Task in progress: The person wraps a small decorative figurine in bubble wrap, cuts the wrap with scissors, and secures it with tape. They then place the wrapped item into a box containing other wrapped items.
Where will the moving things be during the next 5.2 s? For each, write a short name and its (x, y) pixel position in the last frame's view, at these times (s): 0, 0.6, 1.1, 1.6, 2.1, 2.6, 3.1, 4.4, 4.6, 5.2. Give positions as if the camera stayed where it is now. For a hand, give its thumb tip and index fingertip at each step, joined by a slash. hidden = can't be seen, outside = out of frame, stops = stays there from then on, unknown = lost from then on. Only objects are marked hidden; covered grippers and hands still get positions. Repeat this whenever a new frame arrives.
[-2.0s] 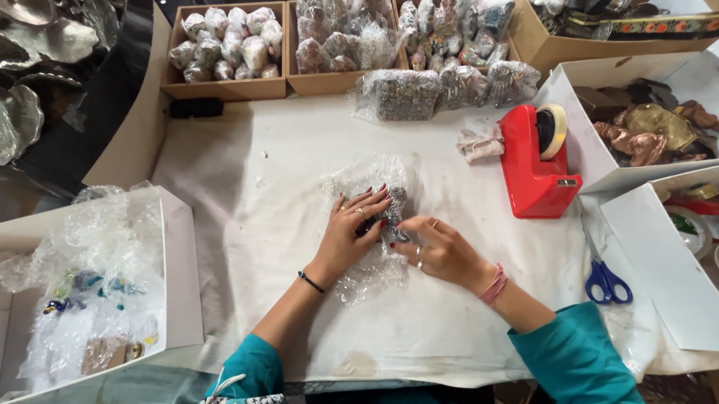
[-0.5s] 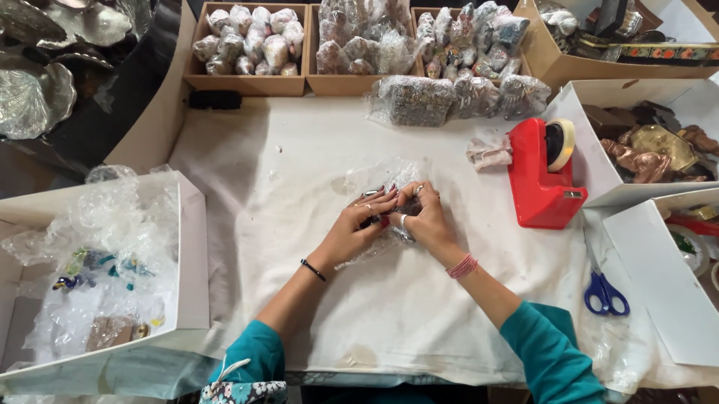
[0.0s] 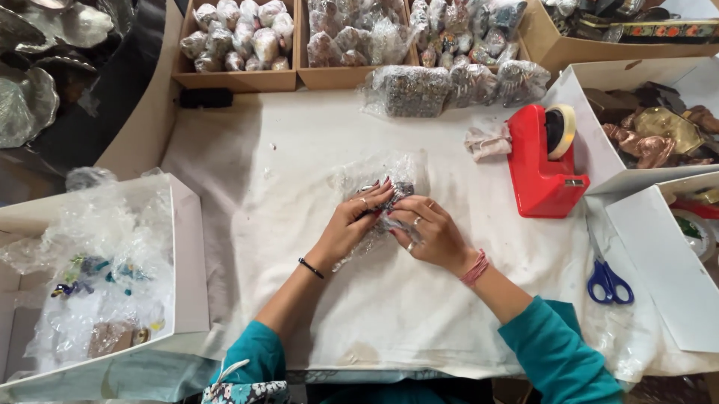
left hand: (375, 216)/(391, 190) (383, 222)/(383, 199) (379, 214)/(372, 221) (372, 206)/(366, 211) (388, 235)/(381, 214) (378, 209)/(371, 210) (355, 215)/(350, 199) (392, 180)/(394, 180) (393, 180)/(394, 178) (396, 185)/(398, 184)
right hand: (394, 230)/(392, 214) (396, 210)/(393, 210) (392, 214)/(395, 207) (386, 225)/(387, 218) (390, 219)/(391, 217) (391, 219)/(392, 210) (388, 226)/(382, 211) (390, 226)/(390, 198) (390, 218)/(406, 191) (396, 201)/(419, 161)

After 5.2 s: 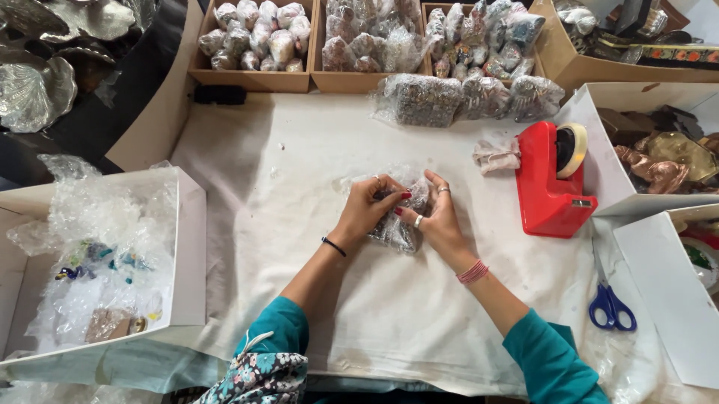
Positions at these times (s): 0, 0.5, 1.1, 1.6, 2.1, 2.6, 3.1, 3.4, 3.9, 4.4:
silver figurine in bubble wrap: (397, 215) (401, 219) (416, 217) (420, 209) (432, 207) (422, 213) (428, 212) (424, 207) (418, 214) (414, 216)
left hand: (402, 195)/(403, 194) (357, 175)/(355, 161) (382, 231)/(392, 225) (375, 250)/(390, 259) (320, 279)/(345, 292) (49, 199)/(41, 191) (113, 198)/(73, 181) (414, 231)/(399, 226) (401, 206)/(410, 198) (386, 196)/(393, 201)
right hand: (400, 211)/(426, 172) (421, 215)/(430, 182) (439, 210)/(436, 193) (444, 203)/(440, 195) (456, 199)/(441, 188) (448, 203)/(435, 192) (452, 202)/(446, 190) (449, 203)/(447, 188) (439, 213)/(449, 183) (430, 217)/(445, 190)

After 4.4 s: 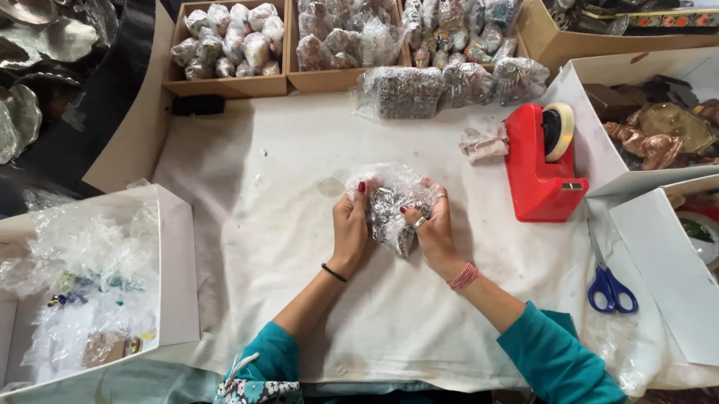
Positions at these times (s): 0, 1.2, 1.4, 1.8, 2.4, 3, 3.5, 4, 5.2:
silver figurine in bubble wrap: (392, 210) (395, 210) (396, 213) (396, 213) (398, 217) (405, 216) (388, 240) stops
left hand: (363, 192)/(372, 195) (366, 197)/(371, 177) (373, 203)/(375, 178) (381, 203)/(379, 183) (376, 204)/(364, 173) (382, 216)/(391, 193) (383, 236)/(389, 198) (385, 221)/(389, 216) (378, 209)/(382, 204)
right hand: (406, 209)/(420, 181) (409, 211)/(426, 182) (407, 213)/(426, 182) (407, 212)/(425, 184) (405, 218)/(417, 185) (425, 212)/(433, 184) (396, 238)/(407, 188) (388, 234)/(410, 192) (399, 215)/(389, 206)

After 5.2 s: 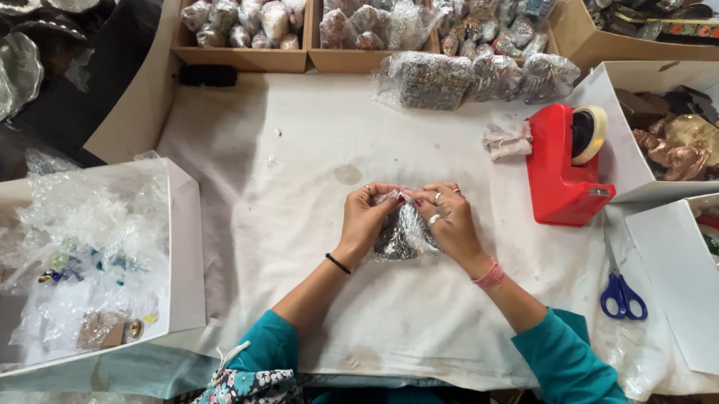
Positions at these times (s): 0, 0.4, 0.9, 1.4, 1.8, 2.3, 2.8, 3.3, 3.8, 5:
silver figurine in bubble wrap: (402, 228) (402, 230) (400, 227) (398, 228) (402, 229) (405, 232) (404, 229) (393, 210) (387, 194) (388, 196)
left hand: (397, 195)/(401, 191) (395, 197)/(400, 191) (394, 200)/(396, 184) (393, 201)/(398, 197) (394, 203)/(395, 200) (394, 205)/(397, 201) (391, 206)/(392, 205) (354, 178)/(362, 165) (397, 194)/(393, 176) (392, 189)/(394, 183)
right hand: (419, 204)/(411, 194) (409, 204)/(411, 192) (409, 201)/(410, 198) (414, 204)/(405, 195) (420, 198)/(410, 199) (410, 203)/(411, 200) (402, 205)/(393, 200) (410, 189)/(407, 182) (421, 185)/(424, 179) (418, 191)/(412, 163)

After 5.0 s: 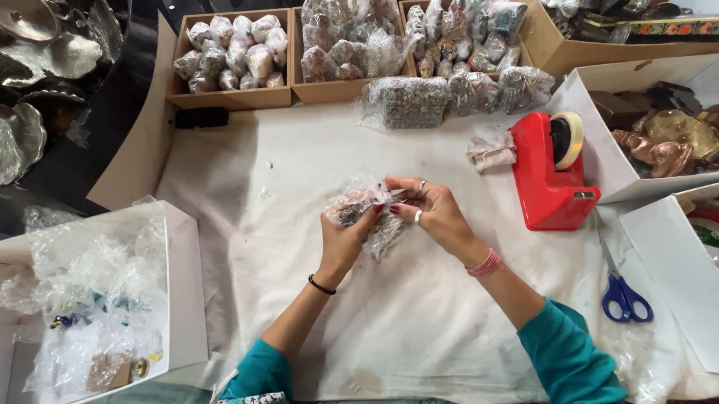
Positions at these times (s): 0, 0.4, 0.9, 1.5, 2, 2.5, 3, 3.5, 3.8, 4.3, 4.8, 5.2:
silver figurine in bubble wrap: (371, 214) (375, 215) (370, 221) (383, 221) (373, 216) (374, 210) (379, 189) stops
left hand: (373, 207)/(376, 201) (388, 214)/(373, 192) (374, 211)/(370, 195) (384, 218)/(364, 189) (373, 205)/(368, 194) (364, 213)/(363, 182) (367, 173)/(370, 159) (368, 170)/(373, 160) (372, 175)/(383, 170) (380, 169)/(384, 171) (377, 173)/(375, 170) (379, 173)/(382, 165)
right hand: (398, 207)/(390, 180) (400, 201)/(395, 194) (395, 220)/(391, 212) (396, 214)/(396, 208) (400, 216)/(386, 209) (380, 208)/(376, 187) (386, 167)/(389, 162) (388, 175)/(385, 169) (389, 172)/(385, 156) (393, 171)/(386, 164) (390, 171)/(386, 157) (392, 172)/(388, 167)

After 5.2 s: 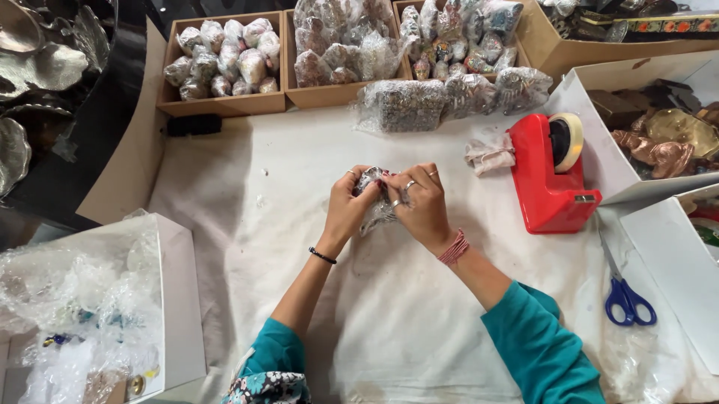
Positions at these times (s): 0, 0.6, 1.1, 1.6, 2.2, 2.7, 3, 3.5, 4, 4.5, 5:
silver figurine in bubble wrap: (376, 198) (374, 196) (374, 197) (370, 205) (369, 203) (366, 199) (370, 199) (372, 198) (371, 197) (372, 196) (392, 198)
left hand: (377, 183)/(380, 175) (370, 181)/(374, 173) (364, 172)/(366, 172) (358, 178)/(352, 177) (352, 179)/(349, 178) (359, 175)/(355, 173) (362, 177)/(360, 172) (370, 179)/(367, 172) (363, 176)/(364, 169) (362, 174)/(364, 169) (388, 179)/(385, 174)
right hand: (391, 183)/(386, 179) (383, 209)/(379, 182) (384, 216)/(381, 183) (408, 187)/(409, 180) (389, 193)/(386, 186) (384, 201)/(380, 188) (382, 193)/(381, 187) (383, 191)/(382, 186) (388, 198)/(379, 181) (388, 187)/(396, 176) (631, 150)/(635, 148)

